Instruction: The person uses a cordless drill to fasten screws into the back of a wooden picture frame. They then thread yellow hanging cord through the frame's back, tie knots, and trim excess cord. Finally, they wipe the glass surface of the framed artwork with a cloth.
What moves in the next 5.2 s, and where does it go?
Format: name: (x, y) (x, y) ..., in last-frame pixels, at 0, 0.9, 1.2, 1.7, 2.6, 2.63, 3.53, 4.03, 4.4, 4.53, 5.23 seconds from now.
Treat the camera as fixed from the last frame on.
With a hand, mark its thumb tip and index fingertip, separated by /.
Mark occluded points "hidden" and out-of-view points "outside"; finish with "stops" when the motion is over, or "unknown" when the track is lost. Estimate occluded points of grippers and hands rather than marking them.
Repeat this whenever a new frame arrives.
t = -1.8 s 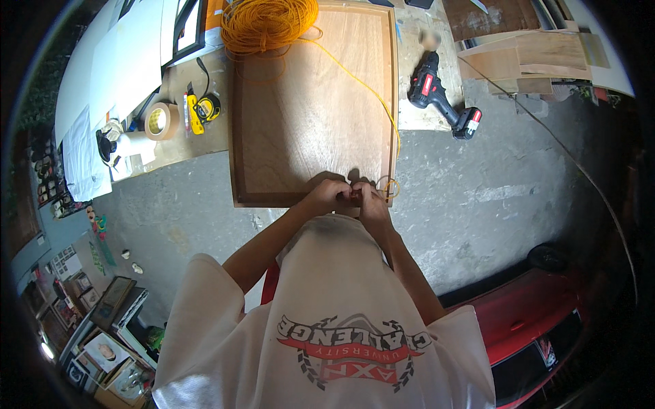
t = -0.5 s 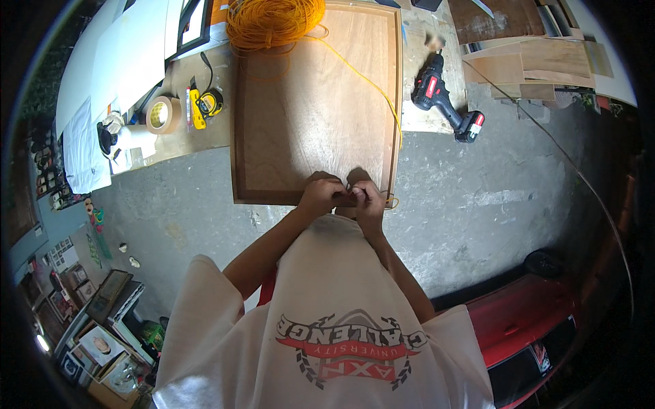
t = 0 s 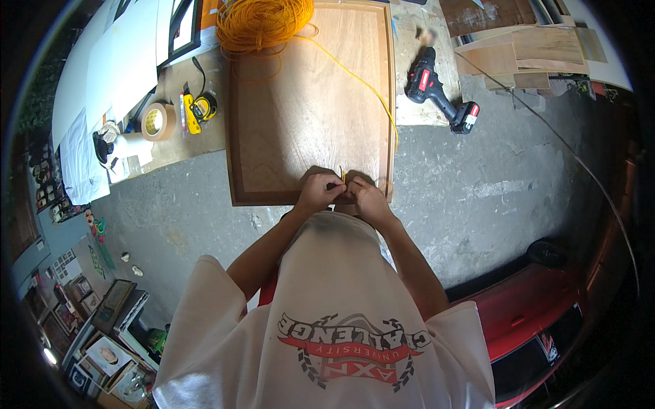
length of yellow cord: (393, 123) (391, 117) (390, 115) (387, 114) (381, 115) (382, 115) (383, 114) (381, 113) (382, 114) (382, 114) (377, 111)
left hand: (344, 187)/(343, 186) (352, 193)/(353, 188) (352, 191)/(352, 186) (352, 191)/(350, 187) (351, 193)/(348, 194) (351, 193)/(347, 195) (350, 181)/(351, 187) (355, 190)/(356, 187) (355, 188)/(354, 186) (355, 188)/(353, 186) (356, 182)/(351, 182)
right hand: (349, 197)/(347, 195) (365, 195)/(362, 189) (361, 195)/(361, 186) (356, 187)/(359, 185) (353, 182)/(355, 184) (353, 181)/(355, 184) (366, 197)/(362, 191) (370, 187)/(368, 183) (365, 188)/(364, 187) (362, 187)/(363, 186) (356, 177)/(358, 178)

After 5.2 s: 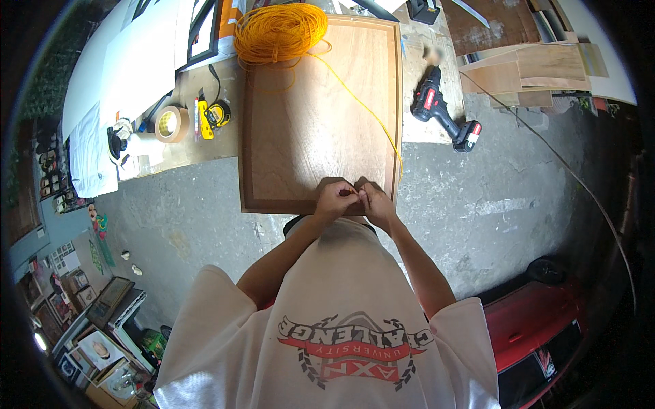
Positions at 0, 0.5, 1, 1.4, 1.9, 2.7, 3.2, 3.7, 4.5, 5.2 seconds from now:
length of yellow cord: (384, 128) (384, 127) (384, 129) (378, 133) (389, 149) (420, 156) (390, 90) (359, 96) (362, 92) (383, 100)
left hand: (361, 195)/(355, 195) (353, 199)/(355, 201) (357, 201)/(356, 201) (359, 200)/(354, 203) (356, 196)/(356, 197) (382, 192)/(381, 189) (390, 94)/(392, 92) (365, 40)/(363, 41) (357, 22)/(353, 21) (355, 24)/(350, 22)
right hand: (360, 190)/(363, 192) (360, 189)/(360, 190) (359, 192)/(362, 195) (363, 193)/(367, 192) (385, 208)/(384, 206) (470, 130)/(460, 122) outside (410, 25)/(411, 22) (358, 106)/(363, 100) (384, 107)/(402, 101)

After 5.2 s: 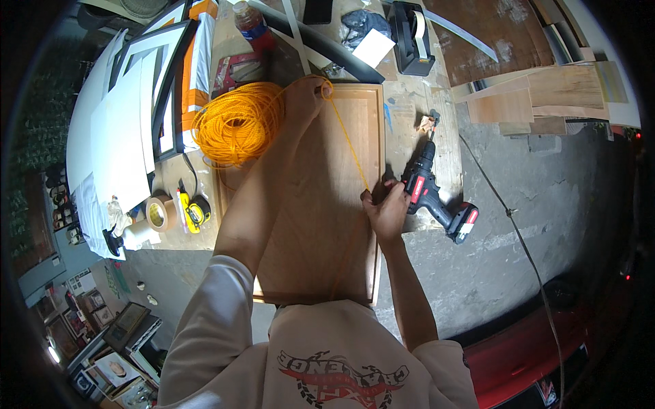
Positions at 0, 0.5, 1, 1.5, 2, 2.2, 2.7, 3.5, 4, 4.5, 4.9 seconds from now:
length of yellow cord: (365, 187) (354, 180) (346, 164) (345, 162) (340, 161) (340, 161) (332, 155) (250, 281) (327, 223) (319, 227) (325, 244)
yellow utility knife: (187, 210) (187, 210) (187, 210) (187, 210) (187, 210) (187, 210) (187, 210) (187, 210) (205, 200) (210, 185) (206, 214)
left hand: (331, 89)/(326, 86) (336, 88)/(326, 87) (334, 90)/(329, 89) (331, 92)/(326, 90) (327, 91)/(325, 89) (327, 91)/(324, 89) (303, 186)/(293, 162) (226, 236)/(243, 246) (309, 245)/(312, 231) (290, 244)/(289, 232) (278, 245)/(283, 244)
right hand: (368, 193)/(388, 185) (371, 164)/(381, 162) (348, 62)/(345, 58) (362, 85)/(358, 80) (361, 89)/(360, 84) (363, 89)/(364, 85) (370, 135)/(368, 134) (224, 238)/(216, 234) (206, 201)/(214, 188) (205, 188)/(220, 173) (206, 211)/(215, 196)

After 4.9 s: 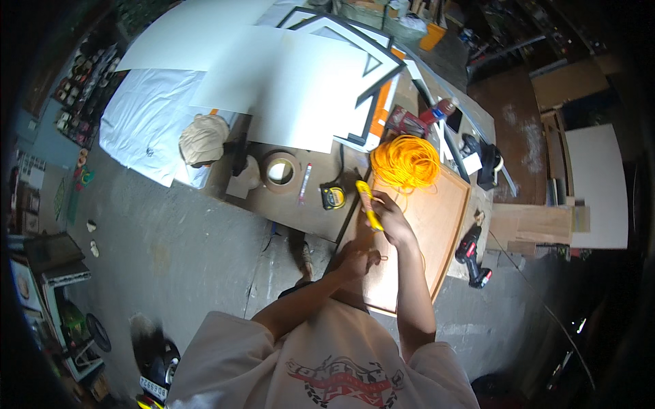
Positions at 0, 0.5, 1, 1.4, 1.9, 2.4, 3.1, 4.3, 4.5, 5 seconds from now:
coil of yellow cord: (405, 163) (405, 163) (405, 163) (405, 163) (405, 163) (405, 163) (405, 163) (473, 142) (478, 137) (466, 151)
length of yellow cord: (422, 264) (429, 270) (440, 275) (441, 275) (448, 279) (450, 277) (421, 261) (422, 275) (444, 273) (446, 266)
yellow utility knife: (367, 203) (455, 270) (462, 258) (458, 254) (458, 256) (526, 226) (460, 169) (461, 150) (461, 146) hidden
left hand: (375, 257)/(378, 258) (418, 235)/(415, 238) (431, 245)/(424, 246) (435, 250)/(430, 249) (444, 256)/(438, 256) (436, 260)/(429, 261) (373, 263)/(370, 269) (380, 282)/(379, 277) (399, 277)/(396, 273) (400, 266)/(395, 252)
right hand: (370, 201)/(369, 195) (447, 281)/(457, 269) (456, 269)/(465, 255) (453, 263)/(461, 256) (452, 261)/(458, 258) (513, 221)/(511, 240) (456, 178)/(461, 170) (476, 160)/(490, 146) (481, 149)/(493, 135) (440, 248)/(433, 250)

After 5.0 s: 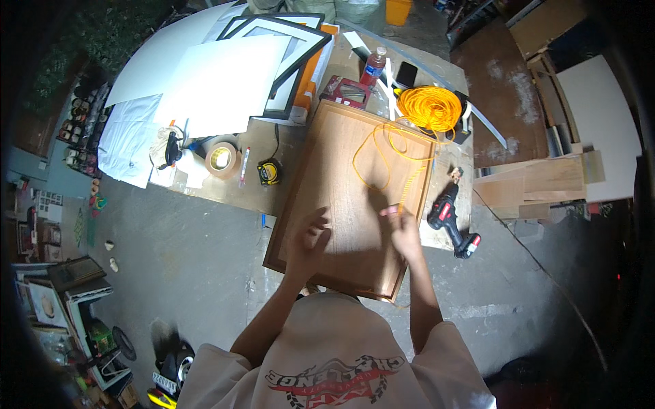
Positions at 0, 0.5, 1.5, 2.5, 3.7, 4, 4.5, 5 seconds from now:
wooden picture frame: (353, 198) (354, 198) (342, 218) (350, 218) (197, 151) (275, 166) (337, 247) (346, 225)
length of yellow cord: (401, 230) (414, 227) (403, 210) (419, 210) (205, 246) (256, 234) (326, 266) (336, 248)
left hand: (324, 229)/(318, 215) (328, 271)/(334, 270) (313, 295)/(322, 296) (331, 307)/(338, 307) unknown
right hand: (389, 210)/(383, 213) (424, 200)/(425, 195) (388, 139)/(387, 130) (404, 120)/(409, 118) (398, 156)/(389, 166) (365, 286)/(354, 291) (324, 349)/(328, 349) (349, 316)/(332, 320)

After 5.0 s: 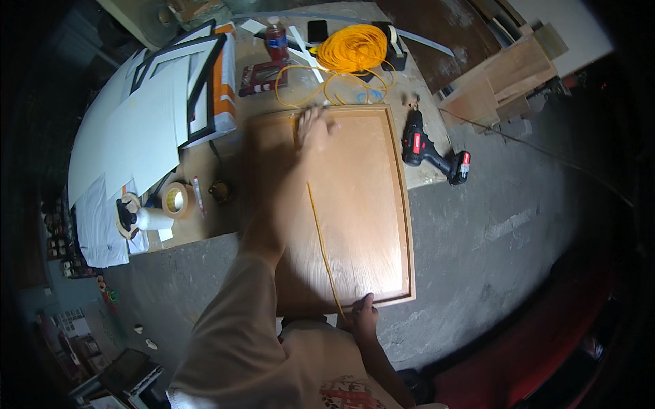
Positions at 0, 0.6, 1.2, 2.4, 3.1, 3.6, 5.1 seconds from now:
wooden picture frame: (327, 204) (323, 174) (310, 180) (318, 178) (318, 178) (318, 177) (314, 180)
length of yellow cord: (319, 233) (302, 195) (279, 190) (286, 180) stops
left hand: (336, 125)/(327, 115) (279, 264)/(290, 263) (299, 277)/(295, 274) (309, 274)/(297, 270) (304, 269)/(292, 269) (303, 272)/(289, 270) (305, 279)/(303, 273)
right hand: (371, 294)/(355, 306) (364, 255)/(350, 265) (327, 266)/(309, 258) (344, 237)/(333, 236) (340, 239)/(330, 237) (340, 241)/(330, 239) (318, 269)/(318, 264)

